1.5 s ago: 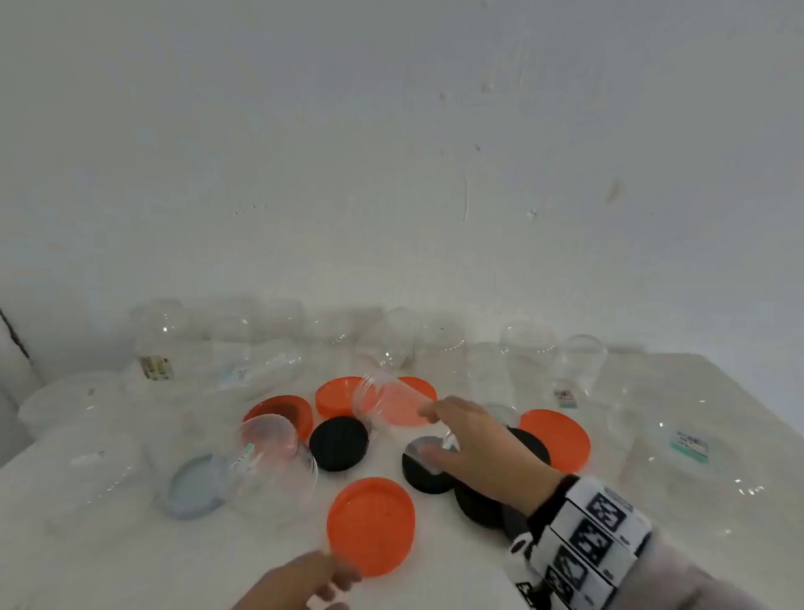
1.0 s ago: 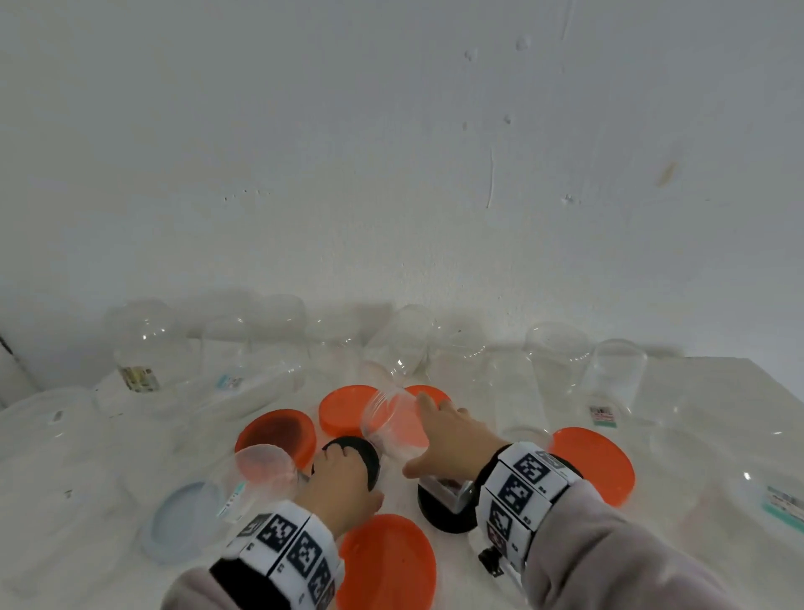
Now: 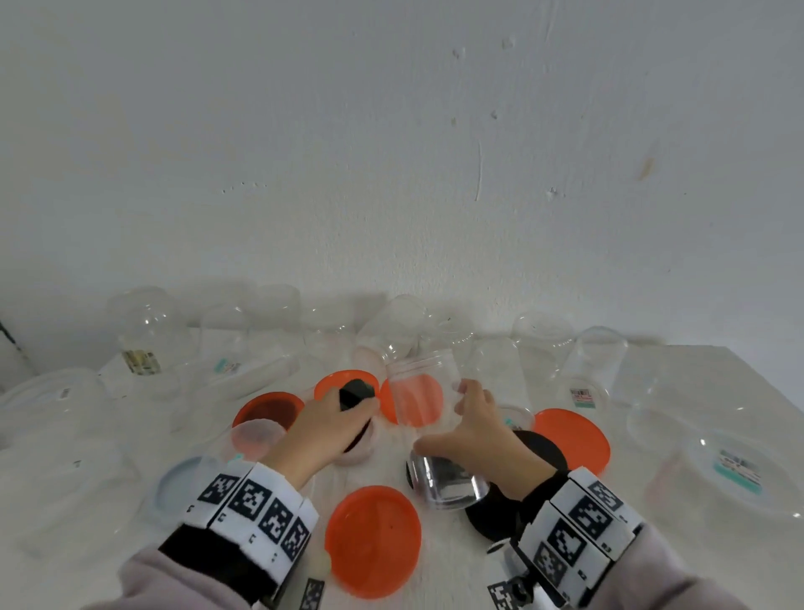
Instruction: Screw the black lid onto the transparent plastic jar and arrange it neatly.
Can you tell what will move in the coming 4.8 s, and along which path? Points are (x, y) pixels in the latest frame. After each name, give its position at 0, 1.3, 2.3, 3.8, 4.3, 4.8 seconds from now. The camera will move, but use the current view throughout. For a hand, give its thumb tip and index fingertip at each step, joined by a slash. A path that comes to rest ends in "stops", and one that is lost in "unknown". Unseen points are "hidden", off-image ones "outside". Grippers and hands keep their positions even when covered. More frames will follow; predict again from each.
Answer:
transparent plastic jar: (433, 430) (433, 483) (438, 484) (429, 488) stops
small black lid: (356, 405) (444, 417) (449, 421) (426, 433) stops
left hand: (378, 398)/(364, 404) (471, 440)/(439, 372) (478, 456)/(442, 366) (451, 491)/(429, 407) stops
right hand: (414, 448)/(445, 385) (410, 522)/(452, 423) (412, 507)/(442, 419) (419, 468)/(397, 406) (426, 469)/(384, 403) (404, 464)/(412, 420)

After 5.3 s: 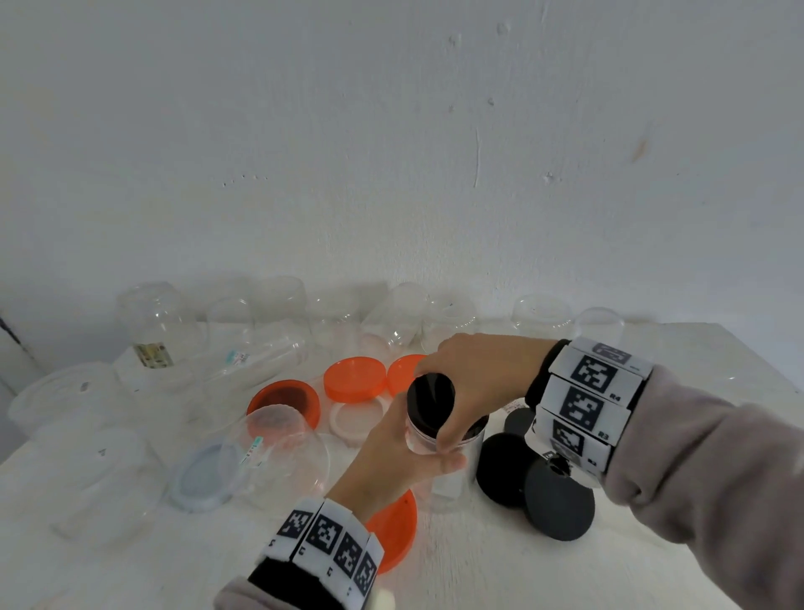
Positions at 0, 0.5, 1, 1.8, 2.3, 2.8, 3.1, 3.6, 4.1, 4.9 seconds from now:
right hand: (429, 444)/(422, 396) (438, 443)/(409, 394) (454, 440)/(397, 385) (425, 443)/(429, 393) (440, 443)/(399, 390) (449, 447)/(394, 393) (414, 437)/(418, 397) (415, 439)/(409, 391) (411, 434)/(408, 385) (447, 457)/(391, 390)

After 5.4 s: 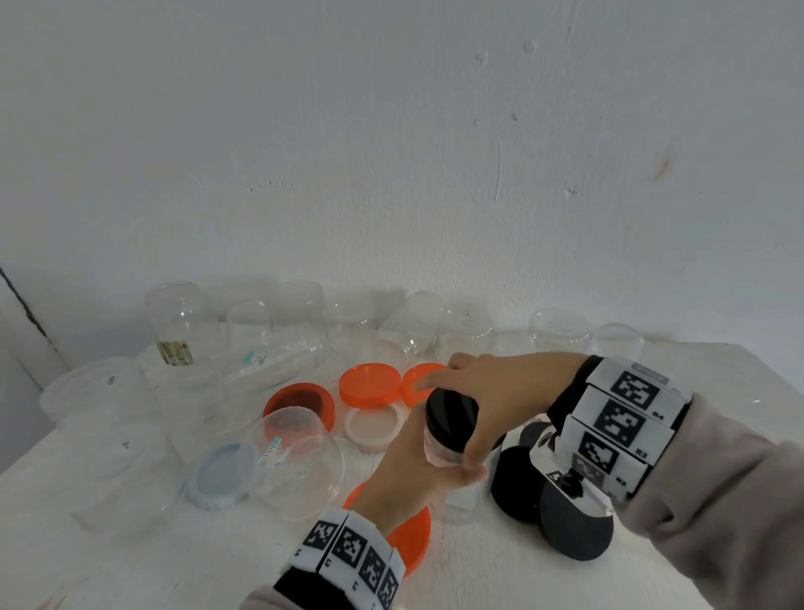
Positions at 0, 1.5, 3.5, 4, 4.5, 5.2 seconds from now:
transparent plastic jar: (457, 475) (459, 474) (737, 332) (732, 324) (741, 340) (741, 340)
small black lid: (457, 420) (451, 412) (750, 304) (748, 290) (760, 302) (760, 302)
left hand: (484, 472)/(457, 396) (480, 471)/(458, 394) (592, 447)/(589, 443) (601, 445)/(586, 429) (313, 457)/(287, 418) (594, 556)/(595, 466)
right hand: (457, 462)/(412, 388) (423, 429)/(428, 382) (738, 324)/(756, 302) (745, 323)/(754, 296) (731, 392)/(700, 364) (742, 512)/(703, 425)

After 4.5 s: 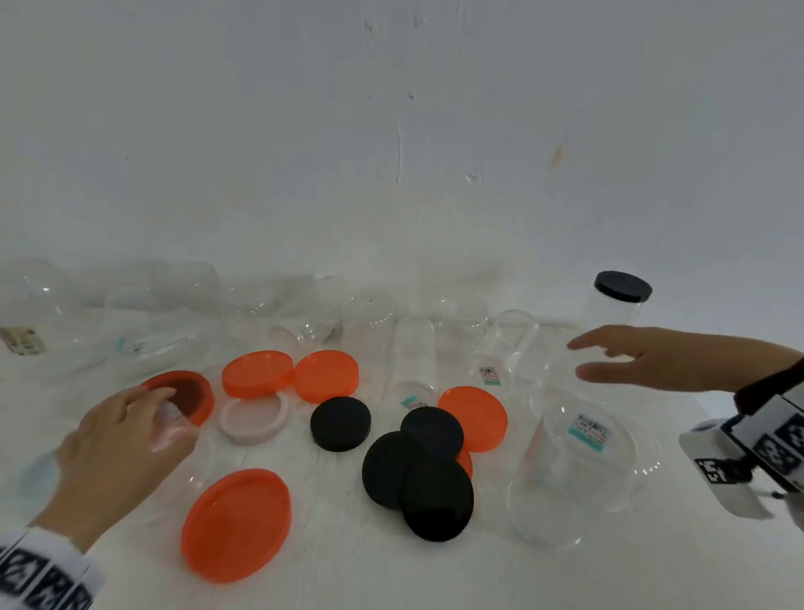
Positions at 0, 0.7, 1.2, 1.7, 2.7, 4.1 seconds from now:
transparent plastic jar with label: (568, 473) (556, 472) (538, 404) (494, 424) (339, 483) (331, 467)
large black lid: (437, 499) (445, 500) (434, 507) (420, 496) (265, 380) (344, 399)
left hand: (174, 452)/(148, 411) (448, 538)/(461, 449) (441, 547)/(449, 452) (432, 540)/(435, 442) (271, 367)/(275, 375) (357, 441)/(326, 338)
right hand: (572, 372)/(558, 346) (565, 487)/(542, 405) (551, 405)/(587, 378) (511, 451)/(528, 434) (328, 563)/(341, 493) (322, 494)/(343, 388)

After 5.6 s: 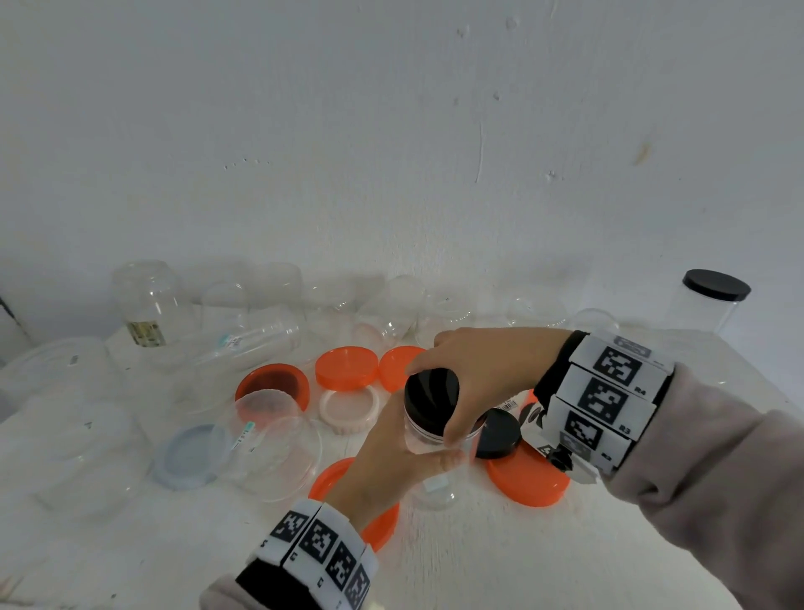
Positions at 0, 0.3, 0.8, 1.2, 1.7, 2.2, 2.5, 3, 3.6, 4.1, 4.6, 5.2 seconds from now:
right hand: (435, 436)/(398, 381) (416, 433)/(420, 385) (430, 434)/(418, 392) (429, 434)/(414, 388) (469, 428)/(389, 398) (446, 412)/(413, 398) (475, 433)/(390, 405) (433, 436)/(395, 383) (433, 445)/(402, 384) (427, 436)/(409, 386) (445, 442)/(399, 382) (446, 442)/(397, 381)

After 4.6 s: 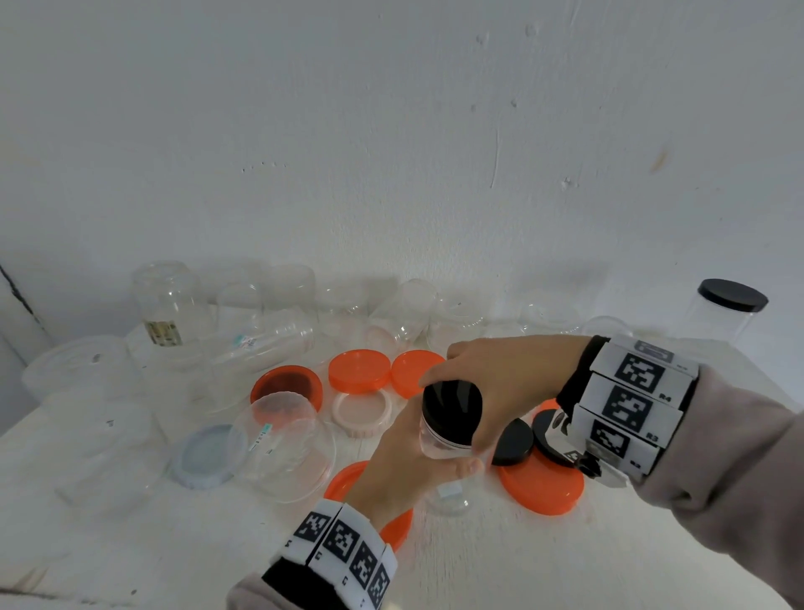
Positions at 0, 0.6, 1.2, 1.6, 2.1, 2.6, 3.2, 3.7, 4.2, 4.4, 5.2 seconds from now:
right hand: (462, 448)/(415, 387) (463, 449)/(414, 387) (458, 444)/(417, 389) (467, 452)/(414, 387) (465, 447)/(409, 386) (469, 454)/(410, 390) (460, 452)/(414, 389) (463, 457)/(414, 384) (464, 452)/(418, 382) (445, 445)/(427, 385) (444, 447)/(425, 379)

